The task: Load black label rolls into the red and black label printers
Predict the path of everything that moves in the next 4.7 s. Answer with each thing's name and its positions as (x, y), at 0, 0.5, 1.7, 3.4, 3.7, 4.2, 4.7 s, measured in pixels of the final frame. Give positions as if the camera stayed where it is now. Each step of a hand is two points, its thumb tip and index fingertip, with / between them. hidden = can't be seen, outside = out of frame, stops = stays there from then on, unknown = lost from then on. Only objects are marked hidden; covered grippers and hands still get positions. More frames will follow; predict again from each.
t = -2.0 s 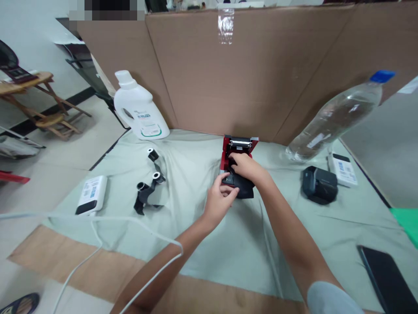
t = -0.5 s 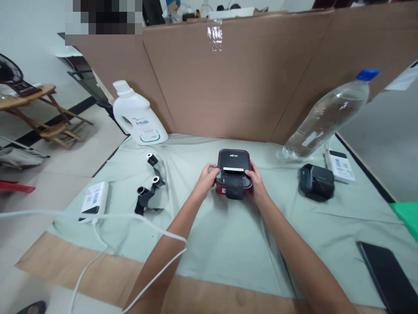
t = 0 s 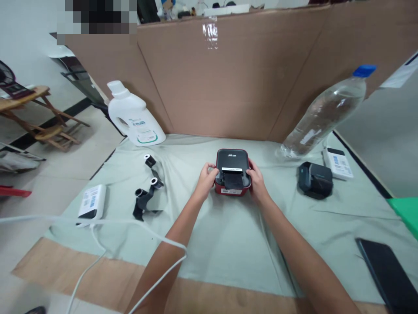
red and black label printer: (232, 171) (223, 161) (212, 173) (144, 154) stops
small black label printer: (315, 180) (315, 180) (315, 180) (315, 180) (317, 181) (298, 173) (218, 172)
black label roll: (150, 161) (150, 161) (139, 157) hidden (117, 200) stops
left hand: (219, 171)/(215, 169) (213, 161)/(211, 151) (138, 158)/(139, 152) (114, 158)/(115, 152) (204, 200)/(211, 186) (223, 229)/(228, 208) (223, 231)/(228, 210)
right hand: (246, 170)/(245, 158) (221, 185)/(231, 162) (217, 172)/(220, 161) (166, 146)/(174, 142) (277, 163)/(294, 154) (282, 166)/(298, 155) (207, 168)/(220, 155)

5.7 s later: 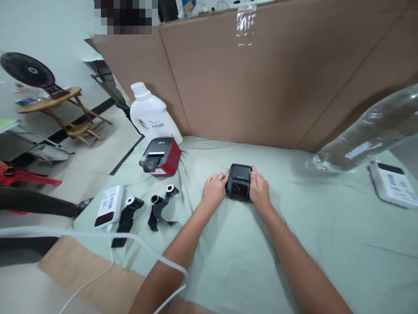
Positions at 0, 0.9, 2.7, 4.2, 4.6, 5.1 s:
black label roll: (172, 191) (172, 191) hidden (209, 168) (231, 164) (229, 170)
black label roll: hidden hidden (147, 185) (141, 208) stops
left hand: (224, 183)/(230, 174) (223, 184)/(229, 173) (223, 181)/(229, 172) (225, 180)/(228, 178) (183, 164)/(188, 159) (229, 177)/(226, 162)
right hand: (253, 171)/(250, 166) (253, 171)/(251, 166) (132, 189)/(138, 179) (203, 179)/(209, 170) (237, 170)/(241, 163) (230, 175)/(232, 168)

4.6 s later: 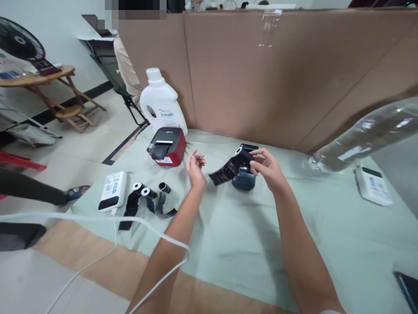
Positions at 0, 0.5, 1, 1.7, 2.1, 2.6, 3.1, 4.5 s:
small black label printer: (244, 174) (244, 174) (244, 174) (246, 172) (245, 175) (243, 176) (255, 179) (343, 198)
black label roll: (242, 156) (239, 162) (250, 160) (242, 177) hidden hidden hidden hidden
left hand: (193, 154)/(197, 150) (239, 168)/(236, 155) (237, 182)/(233, 186) (247, 191)/(237, 196) (244, 200)/(232, 203) (243, 205)/(232, 206) (241, 218)/(235, 222) unknown
right hand: (249, 161)/(251, 156) (242, 166)/(243, 160) (255, 159)/(251, 157) (252, 158)/(258, 147) (249, 167)/(248, 164) (244, 166)/(246, 160) (244, 180)/(254, 162) (173, 162)/(185, 141)

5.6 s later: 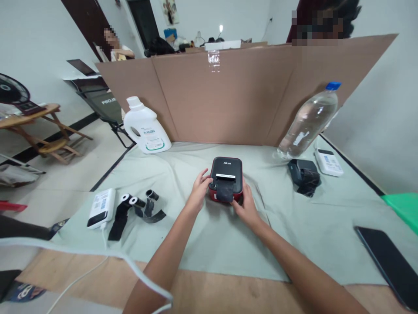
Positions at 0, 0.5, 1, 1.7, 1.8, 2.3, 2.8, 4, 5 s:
red and black label printer: (226, 180) (227, 177) (228, 177) (228, 176) (228, 175) (228, 174) (227, 176) (227, 172) (227, 171)
black label roll: hidden (226, 179) (228, 173) (157, 161) stops
black label roll: (125, 201) (125, 201) (125, 201) (125, 201) (125, 201) (125, 201) (122, 202) (210, 184) (225, 177)
left hand: (211, 178)/(208, 169) (218, 172)/(220, 170) (225, 178)/(229, 176) (155, 163)/(154, 159) (157, 166)/(154, 160) (134, 188)/(135, 187) (126, 201)/(124, 195) (211, 186)/(205, 173) (225, 188)/(223, 177)
right hand: (229, 197)/(240, 176) (230, 196)/(239, 176) (231, 197)/(240, 177) (231, 196)/(239, 177) (231, 196)/(238, 177) (230, 196)/(238, 177) (230, 197)/(238, 176) (216, 188)/(209, 182) (228, 169)/(230, 170)

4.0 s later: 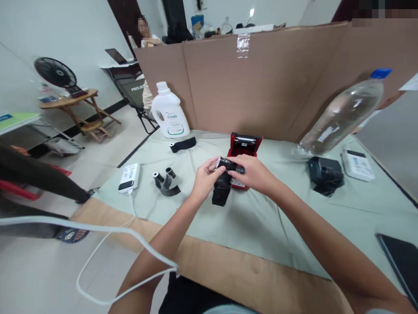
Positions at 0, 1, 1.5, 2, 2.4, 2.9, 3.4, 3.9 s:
red and black label printer: (244, 157) (242, 158) (241, 162) stops
black label roll: (177, 147) (177, 147) (177, 147) (177, 147) (177, 147) (177, 147) (177, 146) (145, 179)
black label roll: (226, 166) (237, 160) (240, 161) hidden hidden hidden hidden hidden
left hand: (227, 166)/(221, 157) (239, 173)/(237, 165) (236, 182)/(244, 177) (228, 159)/(224, 160) (229, 160)/(226, 160) (229, 160)/(226, 158) (175, 145)/(176, 142) (145, 177)/(148, 177)
right hand: (230, 170)/(224, 164) (243, 157)/(245, 159) (256, 149)/(251, 143) (251, 166)/(258, 150) (253, 164)/(256, 151) stops

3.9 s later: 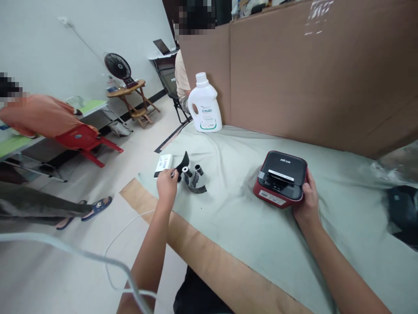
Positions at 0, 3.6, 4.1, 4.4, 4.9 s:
red and black label printer: (281, 180) (201, 140) stops
small black label printer: (404, 214) outside (284, 177) (273, 175) (275, 175)
left hand: (176, 171)/(178, 171) (271, 208)/(277, 195) (275, 226)/(280, 210) (268, 214)/(274, 215) (259, 172)/(269, 162)
right hand: (302, 182)/(304, 167) (405, 205)/outside (278, 173)/(295, 161) (264, 170)/(282, 161) (292, 168)/(289, 162)

